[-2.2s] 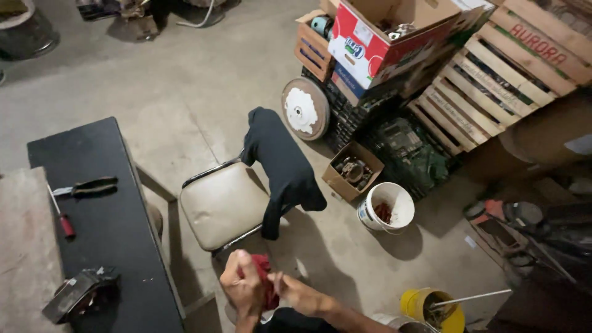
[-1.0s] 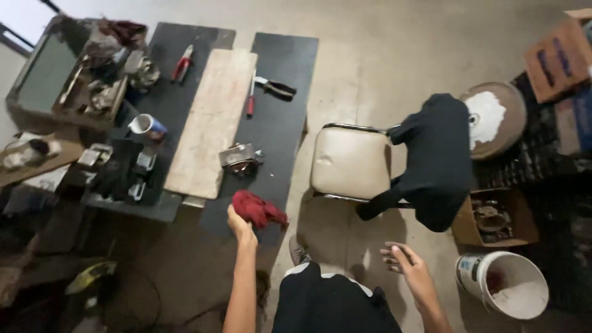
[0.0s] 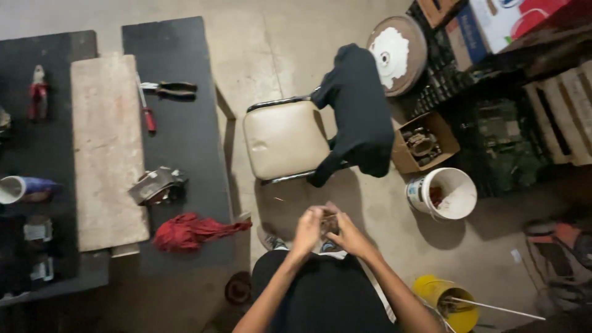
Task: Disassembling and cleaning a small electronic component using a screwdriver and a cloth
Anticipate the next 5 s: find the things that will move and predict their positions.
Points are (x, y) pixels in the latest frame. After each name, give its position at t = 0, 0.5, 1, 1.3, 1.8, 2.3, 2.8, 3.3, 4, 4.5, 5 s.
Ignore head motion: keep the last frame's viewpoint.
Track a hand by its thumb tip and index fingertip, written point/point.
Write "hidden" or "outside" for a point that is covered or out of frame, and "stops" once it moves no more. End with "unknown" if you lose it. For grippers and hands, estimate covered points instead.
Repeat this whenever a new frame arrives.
thin copper wire: (326, 222) (444, 228) (410, 224) (386, 221) (366, 202) (343, 180) (342, 195) (341, 210) (331, 218) (323, 225) (311, 231)
left hand: (325, 209)/(333, 212) (149, 265)/(151, 256) (214, 280)/(206, 277) (398, 229)/(386, 201) (313, 223)/(315, 226) (310, 228)/(315, 230) (325, 231)/(327, 222) (334, 218)/(334, 211) (312, 203)/(320, 194) (303, 202)/(317, 202) (281, 199)/(295, 206)
right hand: (325, 236)/(328, 206) (453, 231)/(448, 232) (476, 207)/(477, 204) (390, 225)/(393, 223) (425, 195)/(417, 201) (371, 170)/(359, 161) (349, 189)/(346, 177) (351, 200)/(347, 191) (341, 222)/(337, 215) (337, 228)/(333, 222) (325, 246)/(330, 251)

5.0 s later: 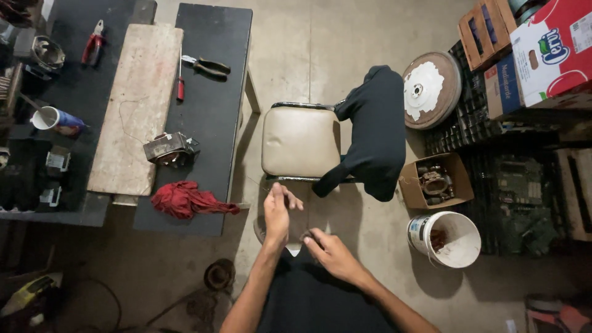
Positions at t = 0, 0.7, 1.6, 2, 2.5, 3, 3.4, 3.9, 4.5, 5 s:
thin copper wire: (296, 222) (293, 220) (337, 215) (326, 199) (336, 217) (336, 198) (313, 206) (309, 207) (339, 228) (236, 256)
left hand: (276, 184)/(287, 195) (275, 185)/(300, 183) (343, 215)/(347, 213) (273, 193)/(278, 192) (257, 191)/(267, 189) (306, 196)/(313, 192) (304, 194)/(308, 186) (305, 192)/(311, 187) (232, 209)/(228, 210) (119, 268)/(125, 262)
right hand: (305, 240)/(309, 247) (307, 232)/(298, 243) (353, 202)/(342, 198) (415, 197)/(405, 191) (415, 194)/(401, 189) (362, 190)/(351, 199) (319, 216)/(312, 228) (299, 213)/(301, 209) (362, 228)/(370, 239) (312, 244)/(314, 253)

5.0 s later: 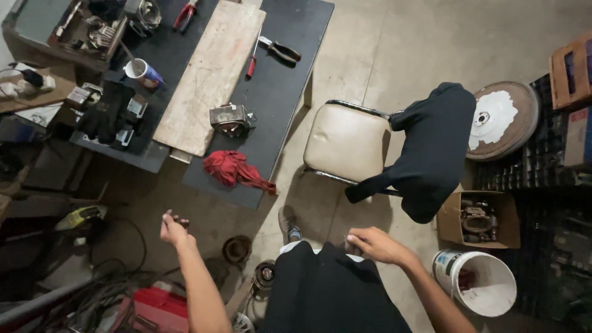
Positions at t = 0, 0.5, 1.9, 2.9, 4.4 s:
thin copper wire: (268, 231) (297, 194) (425, 187) (398, 161) (401, 173)
left hand: (163, 214)/(169, 209) (165, 199)/(161, 201) (373, 197)/(371, 204) (371, 173)/(373, 181) (388, 178)/(379, 200)
right hand: (347, 238)/(347, 248) (334, 194)/(337, 205) (481, 177)/(475, 178) (476, 117)/(457, 145) (442, 147)/(437, 141)

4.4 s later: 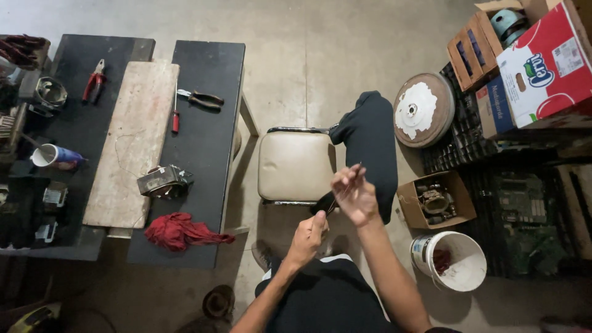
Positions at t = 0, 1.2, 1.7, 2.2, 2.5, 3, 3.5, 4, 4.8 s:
thin copper wire: (334, 203) (322, 195) (297, 205) (253, 268) (249, 279) (227, 269) (200, 270) (203, 250) (405, 279)
left hand: (322, 212)/(320, 236) (300, 215)/(298, 233) (297, 217)/(296, 218) (220, 290)/(211, 297) (162, 293)/(129, 289) (151, 278)/(133, 285) (129, 264)/(120, 265) (83, 285)/(88, 279) (311, 282)/(321, 272)
right hand: (364, 168)/(358, 165) (355, 159)/(355, 154) (297, 197)/(293, 199) (286, 231)/(282, 237) (278, 248)/(275, 255) (297, 238)/(296, 249) (244, 254)/(243, 263) (288, 199)/(285, 205) (485, 273)/(471, 270)

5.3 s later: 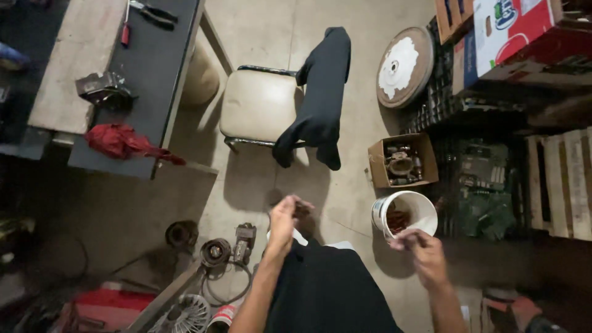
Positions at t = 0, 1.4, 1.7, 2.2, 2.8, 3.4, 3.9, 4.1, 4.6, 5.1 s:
thin copper wire: (352, 228) (262, 181) (285, 209) (286, 213) (279, 203) (287, 213) (284, 221) (286, 227) (284, 228) (275, 210)
left hand: (290, 197)/(302, 201) (274, 189)/(279, 186) (265, 185)/(271, 182) (258, 185)/(264, 184) (266, 190)/(274, 185) (252, 190)/(259, 189) (247, 193)/(255, 192) (244, 193)/(252, 190) (244, 193)/(252, 193) (250, 191)/(256, 188)
right hand: (409, 237)/(399, 238) (303, 217)/(301, 206) (317, 234)/(306, 232) (319, 236)/(314, 231) (290, 209)/(287, 221) (313, 227)/(305, 232) (311, 241)/(310, 243) (314, 250)/(312, 250) (311, 264)/(312, 266) (287, 223)/(283, 232)

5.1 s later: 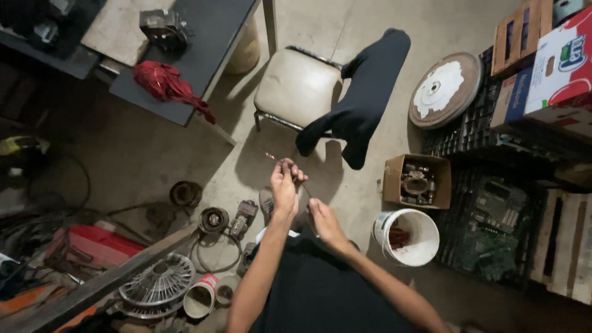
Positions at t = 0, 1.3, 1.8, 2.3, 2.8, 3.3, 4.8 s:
thin copper wire: (302, 187) hidden hidden (325, 196) (331, 185) (352, 148) (244, 137)
left hand: (284, 162)/(291, 162) (263, 163)/(259, 172) unknown
right hand: (311, 203)/(303, 211) (314, 229)/(327, 240) (322, 221)/(334, 236) (315, 219)/(314, 212) (306, 172)/(295, 175) (321, 144)/(309, 149) (258, 154)/(260, 167)

